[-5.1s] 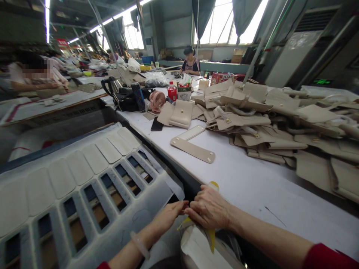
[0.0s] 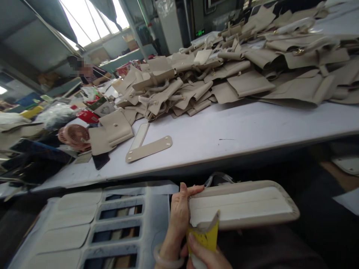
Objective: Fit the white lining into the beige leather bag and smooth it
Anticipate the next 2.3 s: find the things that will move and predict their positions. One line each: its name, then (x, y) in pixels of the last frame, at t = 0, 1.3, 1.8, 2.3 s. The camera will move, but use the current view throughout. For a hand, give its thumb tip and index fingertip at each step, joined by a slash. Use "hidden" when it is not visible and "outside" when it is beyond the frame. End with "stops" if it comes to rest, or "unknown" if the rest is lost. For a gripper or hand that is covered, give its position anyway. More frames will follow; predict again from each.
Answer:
beige leather bag with white lining: (241, 205) (215, 199) (248, 205) (241, 210)
yellow scraper tool: (203, 241) hidden hidden (231, 136)
left hand: (184, 182)/(204, 189) (209, 178)/(201, 189) (179, 178)/(191, 178) (193, 230)/(186, 200)

